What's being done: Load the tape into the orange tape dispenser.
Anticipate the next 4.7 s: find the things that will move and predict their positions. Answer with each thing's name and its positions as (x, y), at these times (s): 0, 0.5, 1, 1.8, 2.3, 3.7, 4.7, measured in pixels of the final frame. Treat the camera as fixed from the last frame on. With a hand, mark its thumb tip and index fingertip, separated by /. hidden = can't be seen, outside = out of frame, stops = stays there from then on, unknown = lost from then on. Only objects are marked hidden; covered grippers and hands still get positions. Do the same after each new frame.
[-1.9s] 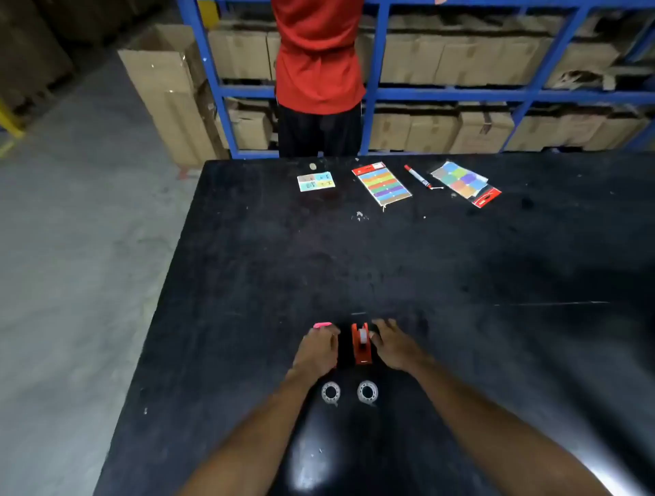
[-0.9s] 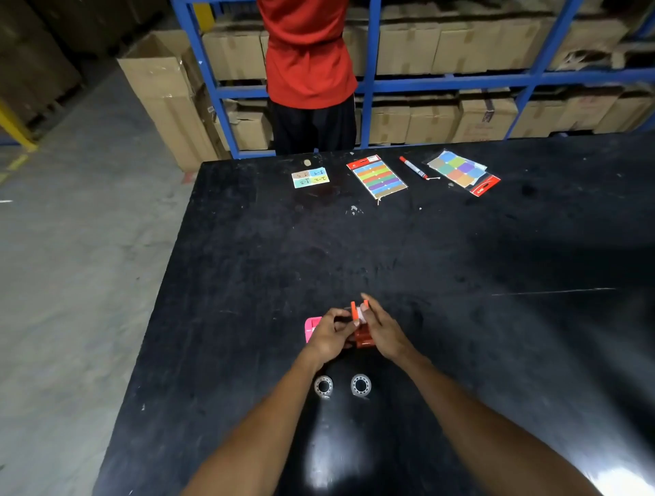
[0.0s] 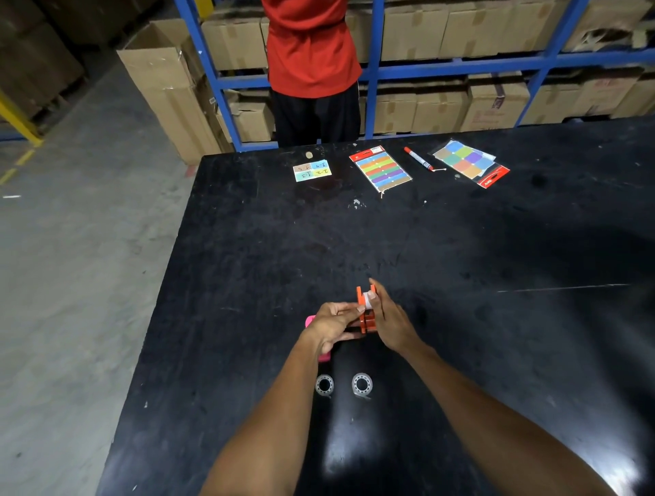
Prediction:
orange tape dispenser body: (369, 315) (401, 318) (396, 331) (392, 329) (415, 332) (401, 384) (380, 369)
orange dispenser side cover: (360, 306) (347, 320) (354, 333) (354, 351) stops
small tape roll: (367, 300) (396, 304) (393, 318) (388, 314) (384, 336) (383, 358) (383, 358)
small tape roll: (362, 385) (362, 385) (362, 385) (362, 385) (362, 385) (364, 389) (375, 352)
left hand: (365, 309)/(369, 311) (353, 319)/(347, 324) (364, 339)/(339, 333) (383, 310)/(384, 307) (384, 343)/(379, 332) (355, 401)/(360, 376) (373, 348)/(379, 350)
right hand: (372, 291)/(371, 278) (403, 296)/(400, 287) (397, 307)/(390, 301) (397, 306)/(385, 298) (420, 311)/(412, 309) (400, 368)/(393, 360) (381, 346)/(371, 332)

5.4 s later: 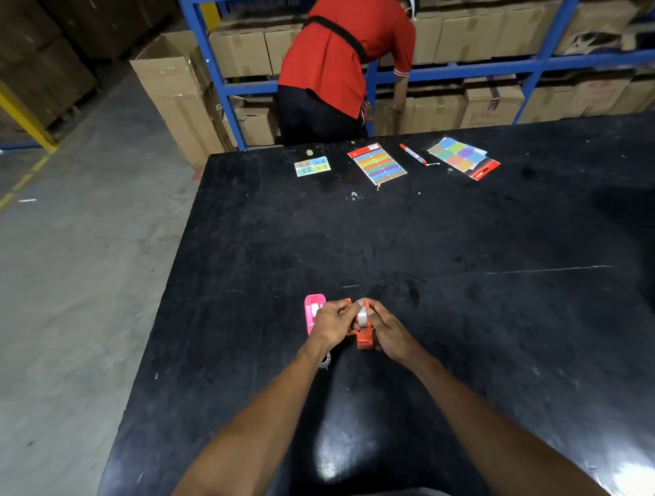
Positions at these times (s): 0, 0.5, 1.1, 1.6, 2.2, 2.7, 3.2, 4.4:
orange tape dispenser body: (365, 330) (372, 320) (376, 311) (383, 306) (366, 303) (357, 303) (348, 302) (348, 304)
orange dispenser side cover: (348, 304) (350, 313) (357, 293) (366, 291) (348, 295) (342, 298) (338, 298) (334, 300)
small tape roll: (362, 315) (370, 304) (374, 294) (381, 290) (362, 287) (353, 289) (347, 289) (344, 291)
left hand: (362, 303)/(363, 316) (343, 294)/(348, 305) (352, 308)/(345, 300) (370, 301)/(365, 297) (352, 297)/(349, 288) (348, 298)/(346, 289) (342, 297)/(345, 287) (340, 299)/(349, 298)
right hand: (366, 308)/(356, 302) (378, 300)/(371, 288) (381, 294)/(375, 281) (387, 291)/(381, 280) (368, 282)/(359, 272) (361, 285)/(348, 275) (353, 287)/(347, 274) (349, 282)/(340, 279)

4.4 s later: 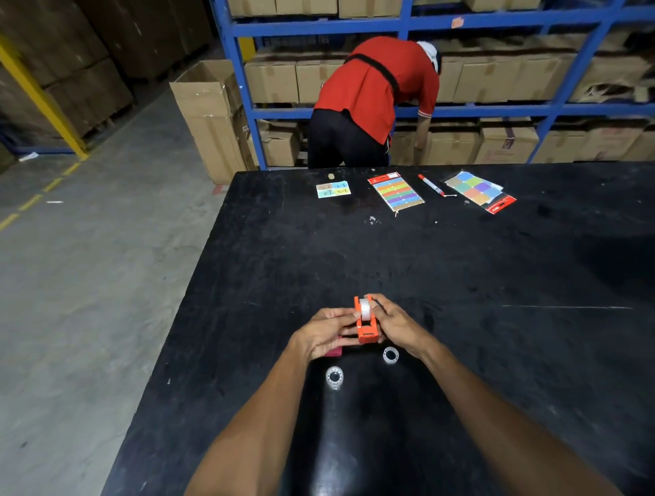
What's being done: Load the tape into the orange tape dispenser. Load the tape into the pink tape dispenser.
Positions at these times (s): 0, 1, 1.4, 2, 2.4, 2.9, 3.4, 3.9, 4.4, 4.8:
orange tape dispenser body: (367, 323) (358, 320) (357, 312) (365, 314) (372, 319) (371, 326) (371, 328) (372, 329) (370, 321) (370, 321)
small tape roll: (365, 310) (357, 306) (357, 302) (364, 304) (371, 311) (371, 317) stops
left hand: (361, 317)/(369, 317) (355, 312)/(359, 309) (353, 306)/(357, 306) (360, 309)/(364, 307) (368, 316)/(373, 312) (365, 326)/(365, 322) (364, 327)/(364, 321) (362, 326)/(360, 324) (335, 308)/(343, 308) (328, 352)/(319, 306)
right hand: (370, 302)/(360, 298) (360, 305)/(361, 305) (360, 333)/(361, 334) (384, 316)/(382, 322) (379, 326)/(375, 315) (382, 330)/(376, 322) (384, 332)/(378, 327) (386, 333)/(379, 325) (384, 318)/(382, 313) (343, 326)/(340, 317)

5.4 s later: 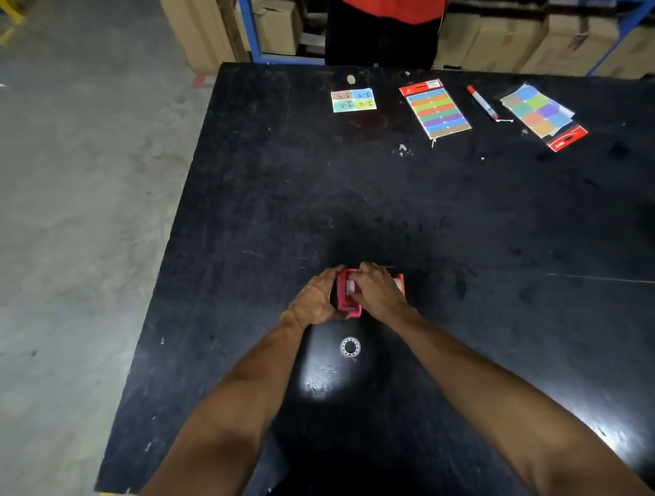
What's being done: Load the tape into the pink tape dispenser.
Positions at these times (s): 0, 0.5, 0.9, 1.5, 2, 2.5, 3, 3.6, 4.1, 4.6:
small tape roll: (350, 347) (350, 347) (350, 347) (350, 347) (350, 347) (347, 347) (341, 318) (339, 313) (336, 312) (355, 290)
small tape roll: (351, 287) (352, 288) (359, 291) (367, 318) (379, 353) stops
clear plastic tape spindle: hidden hidden (351, 294) (355, 320) (348, 320) (327, 320) (330, 320) (329, 317) (326, 316) (354, 293)
left hand: (349, 320)/(341, 267) (346, 324)/(338, 261) (342, 299)/(350, 288) (353, 325)/(349, 312) (346, 324)/(343, 313) (327, 326)/(324, 316) (330, 324)/(330, 314) (330, 323)/(332, 315) (329, 318)/(331, 311) (334, 301)/(335, 292)
right hand: (354, 291)/(353, 281) (356, 293)/(354, 282) (363, 301)/(358, 284) (371, 336)/(370, 320) (379, 367)/(377, 346) (341, 366)/(342, 332) (339, 336)/(341, 312) (341, 330)/(340, 301) (335, 327)/(335, 300) (358, 305)/(358, 288)

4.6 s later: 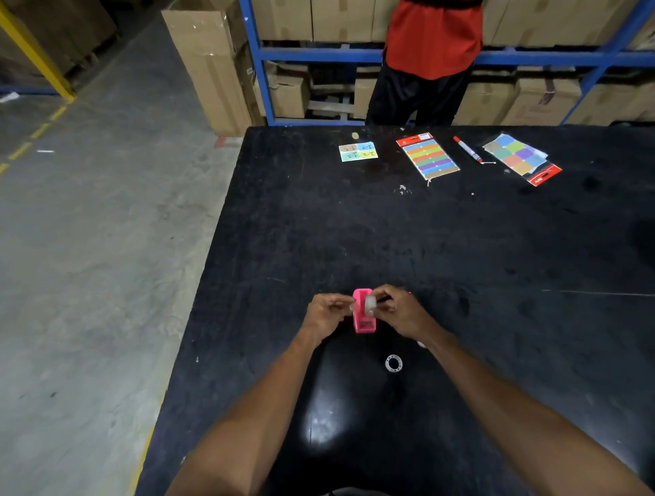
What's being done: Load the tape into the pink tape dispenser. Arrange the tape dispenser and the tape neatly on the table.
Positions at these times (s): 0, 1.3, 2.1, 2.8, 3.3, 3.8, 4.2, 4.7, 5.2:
small tape roll: (422, 344) (422, 344) (422, 344) (422, 344) (422, 344) (425, 338) (422, 345) (375, 338) (336, 311)
small tape roll: (394, 363) (394, 363) (394, 363) (394, 363) (394, 363) (394, 363) (396, 364) (334, 329) (308, 311)
left hand: (352, 313)/(353, 306) (365, 330)/(356, 288) (368, 330)/(356, 289) (366, 328)/(358, 286) (364, 327)/(358, 287) (355, 330)/(365, 300) (399, 379)/(400, 349) (340, 336)/(340, 321) (306, 317)/(311, 299)
right hand: (373, 315)/(373, 301) (364, 302)/(364, 298) (366, 299)/(366, 299) (368, 333)/(369, 332) (369, 329)/(368, 325) (432, 337)/(433, 334) (424, 356)/(424, 334) (377, 344)/(378, 328) (337, 313)/(334, 300)

